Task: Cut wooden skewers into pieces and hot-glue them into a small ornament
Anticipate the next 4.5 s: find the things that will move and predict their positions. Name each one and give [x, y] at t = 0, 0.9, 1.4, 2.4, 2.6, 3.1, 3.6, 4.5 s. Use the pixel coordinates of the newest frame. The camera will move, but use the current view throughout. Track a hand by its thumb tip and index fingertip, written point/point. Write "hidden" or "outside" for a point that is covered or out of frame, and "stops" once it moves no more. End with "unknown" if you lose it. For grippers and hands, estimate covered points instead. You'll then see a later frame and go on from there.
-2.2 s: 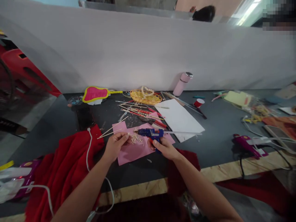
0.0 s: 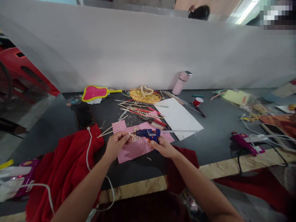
blue hot glue gun: [150, 134] [183, 120] stops
small glued wooden ornament: [129, 134] [128, 133] [129, 133] [134, 137] [134, 137] [134, 137] [135, 139] [134, 140]
left hand: [130, 136]/[131, 136] [128, 135]/[129, 135] [129, 135]/[130, 136] [133, 140]/[134, 140] [133, 140]/[134, 140] [133, 140]/[134, 140] [133, 141]/[135, 141] [133, 140]/[133, 135]
right hand: [151, 142]/[150, 147] [185, 116]/[189, 123] [143, 139]/[139, 139] [136, 138]/[136, 138] [136, 138]/[136, 140] [136, 139]/[136, 136] [137, 139]/[135, 138] [137, 142]/[134, 140]

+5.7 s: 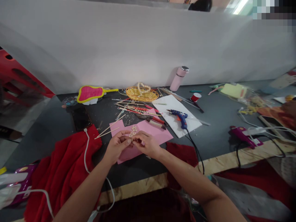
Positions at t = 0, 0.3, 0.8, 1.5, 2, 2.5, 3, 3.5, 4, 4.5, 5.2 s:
blue hot glue gun: [180, 115] [180, 115] [180, 115] [180, 115] [180, 115] [180, 115] [181, 115] [181, 116] [180, 109] [149, 124] [145, 128]
small glued wooden ornament: [131, 139] [133, 139] [132, 141] [131, 142] [132, 140] [132, 136] [130, 137] [129, 137] [125, 136] [125, 133] [125, 133]
left hand: [131, 140]/[130, 132] [132, 141]/[130, 133] [131, 140]/[130, 132] [132, 140]/[131, 133] [132, 140]/[130, 133] [131, 139]/[128, 132] [130, 139]/[129, 133] [130, 139]/[129, 134] [126, 137]/[126, 133] [125, 134]/[124, 131] [125, 134]/[124, 133]
right hand: [135, 142]/[131, 140] [135, 143]/[131, 139] [134, 143]/[131, 141] [134, 142]/[131, 142] [134, 142]/[131, 141] [137, 139]/[132, 131] [183, 120]/[185, 119] [182, 119]/[185, 123] [181, 113]/[177, 115] [154, 131]/[150, 132] [150, 136]/[146, 139]

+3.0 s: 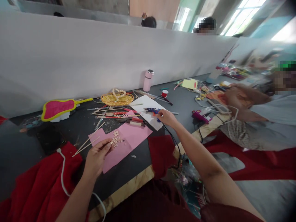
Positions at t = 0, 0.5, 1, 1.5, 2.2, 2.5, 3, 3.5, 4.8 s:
blue hot glue gun: [155, 112] [156, 112] [150, 106] [127, 125] [124, 130] [124, 131] [124, 131] [124, 131] [146, 113]
small glued wooden ornament: [112, 142] [110, 143] [106, 143] [106, 141] [106, 140] [106, 140] [106, 141] stops
left hand: [112, 144]/[111, 140] [111, 144]/[110, 140] [106, 144]/[107, 140] [106, 141]/[105, 139] [106, 141]/[105, 140] [105, 141]/[105, 141] [106, 141]/[105, 141] [106, 141]/[105, 141] [103, 142]/[103, 141]
right hand: [158, 115]/[159, 114] [157, 114]/[160, 117] [151, 109]/[150, 112] [132, 131]/[129, 133] [129, 136]/[127, 140] [129, 137]/[127, 141] [129, 137]/[128, 140] [129, 137]/[128, 140] [124, 137]/[121, 139]

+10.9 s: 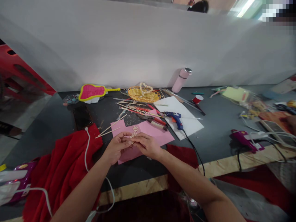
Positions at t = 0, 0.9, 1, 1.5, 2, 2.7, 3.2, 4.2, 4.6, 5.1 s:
blue hot glue gun: [175, 117] [175, 117] [175, 117] [175, 117] [175, 117] [175, 117] [175, 117] [176, 117] [184, 109] [148, 128]
small glued wooden ornament: [132, 141] [133, 141] [133, 141] [134, 141] [133, 141] [133, 139] [125, 133] [127, 135] [128, 136] [123, 132]
left hand: [132, 142]/[131, 134] [132, 141]/[130, 134] [132, 141]/[131, 133] [132, 141]/[130, 133] [132, 142]/[130, 134] [132, 141]/[129, 133] [124, 134]/[121, 128] [127, 136]/[125, 132] [127, 137]/[125, 133] [123, 133]/[122, 131]
right hand: [135, 144]/[130, 140] [134, 145]/[130, 137] [134, 145]/[130, 139] [135, 143]/[132, 140] [135, 143]/[131, 140] [135, 143]/[131, 140] [140, 136]/[135, 131] [176, 121]/[179, 124] [185, 113]/[182, 115] [154, 133]/[150, 131]

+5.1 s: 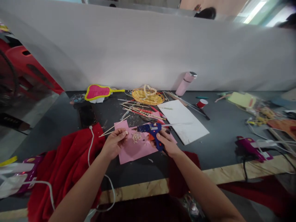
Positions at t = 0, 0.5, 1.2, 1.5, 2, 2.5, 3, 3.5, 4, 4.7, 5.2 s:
blue hot glue gun: [152, 129] [151, 133] [150, 133] [150, 134] [151, 134] [151, 134] [167, 124] [188, 119] [186, 120] stops
small glued wooden ornament: [127, 133] [129, 134] [129, 134] [129, 134] [129, 134] [129, 134] [129, 135] [130, 135] [129, 135] [129, 134] [134, 138]
left hand: [126, 133]/[125, 131] [129, 135]/[127, 132] [128, 135]/[127, 132] [129, 135]/[127, 133] [128, 135]/[127, 132] [130, 135]/[128, 132] [129, 136]/[128, 132] [130, 137]/[128, 133] [129, 136]/[127, 132] [129, 136]/[127, 132] [134, 139]/[132, 135]
right hand: [157, 135]/[153, 133] [153, 140]/[149, 143] [152, 141]/[150, 142] [152, 141]/[149, 144] [152, 141]/[149, 144] [152, 141]/[149, 144] [172, 124]/[163, 128] [186, 118]/[184, 121] [184, 122]/[189, 128] [148, 142]/[143, 144] [143, 138]/[141, 139]

